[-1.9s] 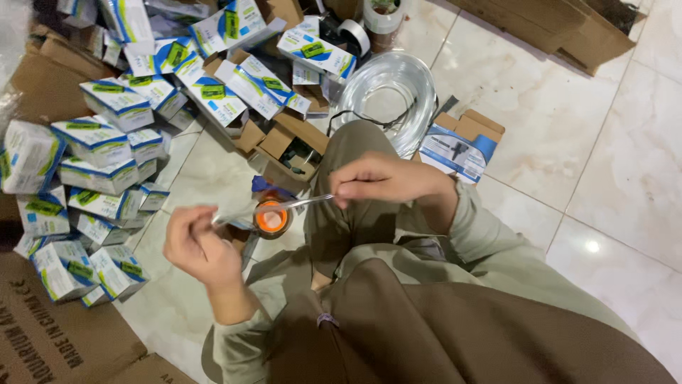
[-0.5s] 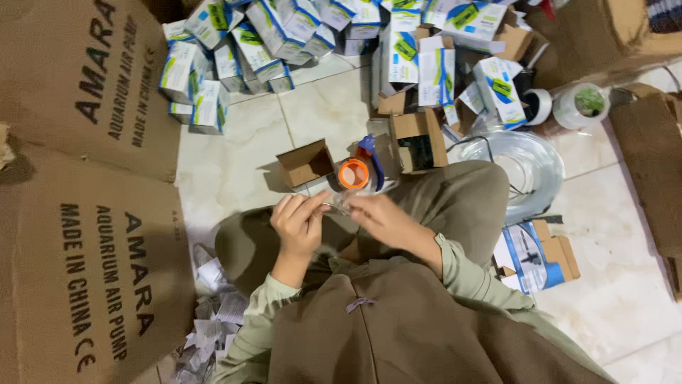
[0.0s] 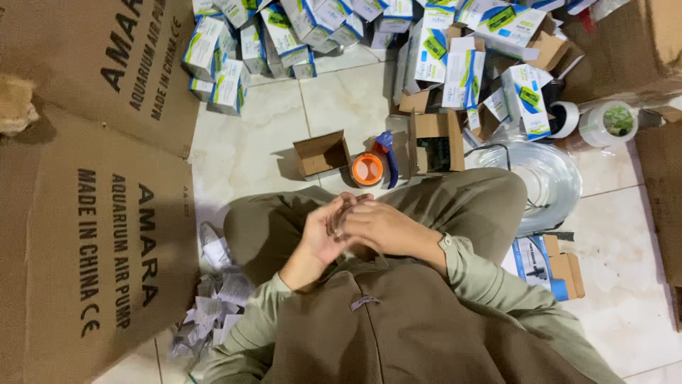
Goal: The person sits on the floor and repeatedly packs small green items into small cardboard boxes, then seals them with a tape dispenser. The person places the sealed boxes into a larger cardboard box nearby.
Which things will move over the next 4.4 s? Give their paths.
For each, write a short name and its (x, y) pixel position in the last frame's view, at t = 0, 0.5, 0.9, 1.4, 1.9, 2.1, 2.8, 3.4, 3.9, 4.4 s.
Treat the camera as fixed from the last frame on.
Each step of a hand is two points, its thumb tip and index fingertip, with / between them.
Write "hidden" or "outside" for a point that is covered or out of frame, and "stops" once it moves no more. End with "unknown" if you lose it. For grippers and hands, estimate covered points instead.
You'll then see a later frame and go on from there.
clear plastic tubing piece: (338, 221) (324, 223) (331, 151) hidden hidden hidden hidden (320, 162) stops
left hand: (343, 205)/(357, 204) (333, 199)/(353, 198) (308, 170)/(286, 155) (307, 165)/(307, 157) (309, 169)/(309, 161) (307, 169)/(307, 159) (306, 161)/(307, 155) (300, 167)/(301, 158) (291, 166)/(296, 160) (292, 175)/(295, 170)
right hand: (345, 248)/(345, 238) (350, 277)/(323, 239) (313, 164)/(326, 159) (324, 168)/(323, 168) (316, 175)/(318, 177) (314, 178)/(315, 177) (322, 174)/(318, 170) (420, 165)/(427, 164) (437, 153)/(460, 147) (437, 157)/(441, 153)

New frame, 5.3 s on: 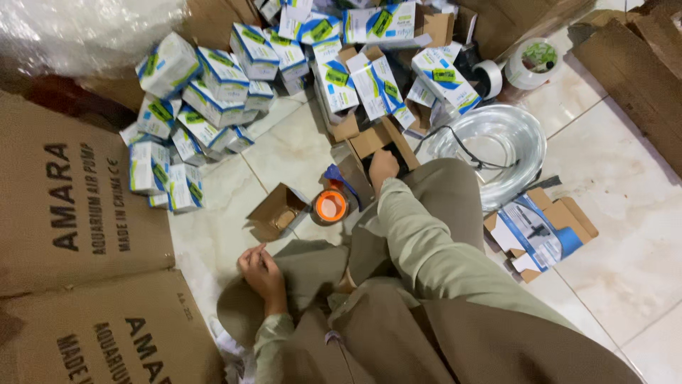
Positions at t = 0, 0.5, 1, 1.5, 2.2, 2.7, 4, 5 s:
white, blue and green air pump box: (254, 51) (240, 57) (226, 64) (213, 70) (262, 151) (299, 246) (292, 270) (292, 271)
left hand: (261, 254)/(264, 247) (288, 263)/(283, 258) (300, 254)/(295, 254) (306, 250)/(301, 250) (301, 252)/(293, 244) (313, 278)/(274, 223) (306, 304)/(290, 261) (310, 296)/(300, 263)
right hand: (378, 169)/(376, 170) (365, 158)/(364, 154) (285, 184)/(281, 179) (196, 89)/(226, 66) (265, 182)/(265, 128) (294, 285)/(274, 239) (305, 276)/(302, 259) (292, 280)/(288, 277)

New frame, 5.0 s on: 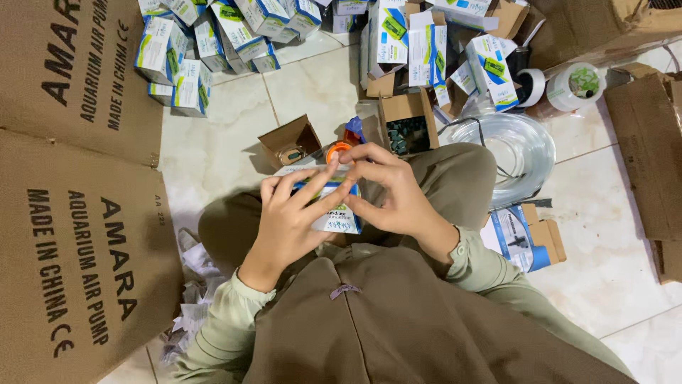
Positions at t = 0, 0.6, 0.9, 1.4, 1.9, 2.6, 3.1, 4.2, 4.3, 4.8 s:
white, blue and green air pump box: (325, 201) (316, 208) (312, 211) (315, 212) (288, 207) (289, 191) (310, 206) (325, 191) (306, 191) (233, 198)
left hand: (339, 229)/(353, 190) (335, 240)/(346, 212) (329, 240)/(340, 217) (326, 234)/(318, 192) (294, 263)/(264, 174) (309, 222)/(271, 162) (327, 248)/(304, 178) (312, 217)/(261, 183) (327, 216)/(237, 197) (262, 194)/(156, 206)
right hand: (344, 202)/(342, 197) (341, 215)/(354, 200) (339, 223)/(354, 212) (335, 230)/(347, 217) (326, 221)/(331, 205) (318, 230)/(342, 228) (321, 245)/(308, 190) (350, 200)/(330, 193) (343, 182)/(322, 170) (309, 228)/(273, 175)

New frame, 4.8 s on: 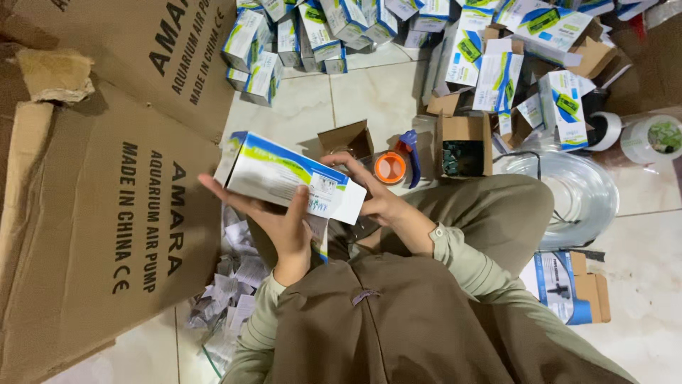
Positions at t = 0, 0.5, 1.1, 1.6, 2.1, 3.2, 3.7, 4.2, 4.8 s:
white, blue and green air pump box: (290, 179) (287, 167) (272, 187) (281, 175) (285, 170) (318, 188) (314, 197) (331, 211) (297, 213)
green air pump: hidden (350, 201) (364, 140) (331, 158) (330, 151) (334, 144) stops
left hand: (318, 181)/(224, 172) (282, 159)/(237, 153) (243, 181)/(262, 169) (254, 175)/(274, 155) (259, 165)/(285, 151) (319, 193)/(314, 168) (324, 231)/(303, 173) (332, 251)/(316, 187) (306, 255)/(273, 201)
right hand: (352, 223)/(327, 166) (341, 232)/(337, 176) (362, 165)/(362, 123) (347, 170)/(345, 161) (340, 166)/(350, 171) (322, 136)/(316, 130) (315, 197)/(327, 177) (336, 206)/(354, 199) (334, 240)/(319, 223)

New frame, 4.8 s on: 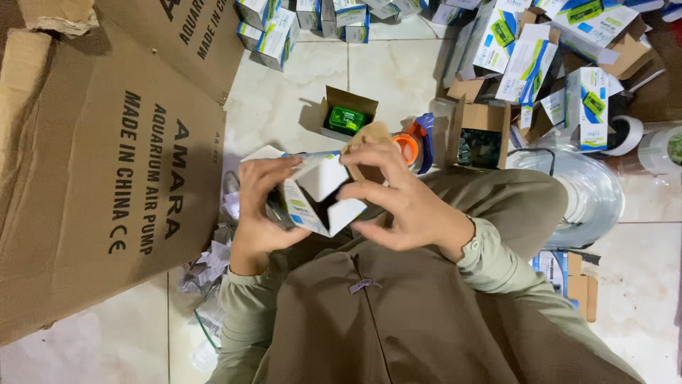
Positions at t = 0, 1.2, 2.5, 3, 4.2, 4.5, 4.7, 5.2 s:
small blue cardboard box with brown interior: (347, 114) (347, 114) (347, 114) (346, 115) (352, 125) (360, 135) (360, 134) (356, 128)
orange and blue tape dispenser: (411, 146) (411, 146) (411, 146) (411, 146) (407, 144) (414, 151) (395, 137) (391, 150)
left hand: (321, 236)/(292, 177) (368, 185)/(373, 165) (265, 174)/(258, 161) (329, 130)/(330, 119) (335, 128)/(335, 110) (344, 134)/(346, 116) (347, 136)/(349, 117) (393, 160)/(397, 130)
right hand: (352, 224)/(341, 205) (632, 40)/outside (382, 157)/(383, 141) (349, 137)/(369, 110) (404, 155)/(434, 131) (416, 161)/(428, 148) (399, 162)/(397, 129) (399, 175)/(393, 157)

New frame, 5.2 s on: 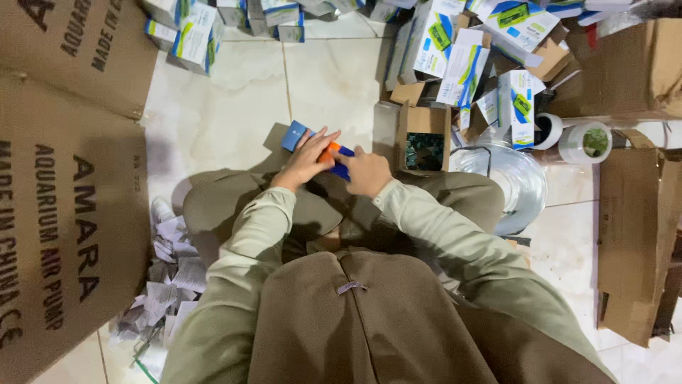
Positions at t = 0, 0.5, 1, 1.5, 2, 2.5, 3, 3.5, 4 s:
small blue cardboard box with brown interior: (299, 139) (321, 157) (300, 148) (290, 148) (297, 151) (282, 143) (291, 146) stops
orange and blue tape dispenser: (339, 160) (351, 170) (334, 167) (331, 169) (318, 160) (318, 157) (331, 167) (326, 163) (348, 160)
left hand: (341, 169)/(343, 136) (323, 189)/(335, 144) (309, 186)/(320, 149) (278, 169)/(285, 128) (305, 186)/(313, 140) (300, 178)/(308, 139) (284, 172)/(294, 125) (271, 163)/(279, 123) (283, 169)/(271, 134)
right hand: (350, 185)/(341, 165) (357, 199)/(348, 162) (340, 197)/(329, 164) (339, 196)/(325, 165) (330, 193)/(316, 157) (327, 185)/(313, 152) (343, 194)/(328, 163) (335, 189)/(323, 164) (343, 169)/(347, 140)

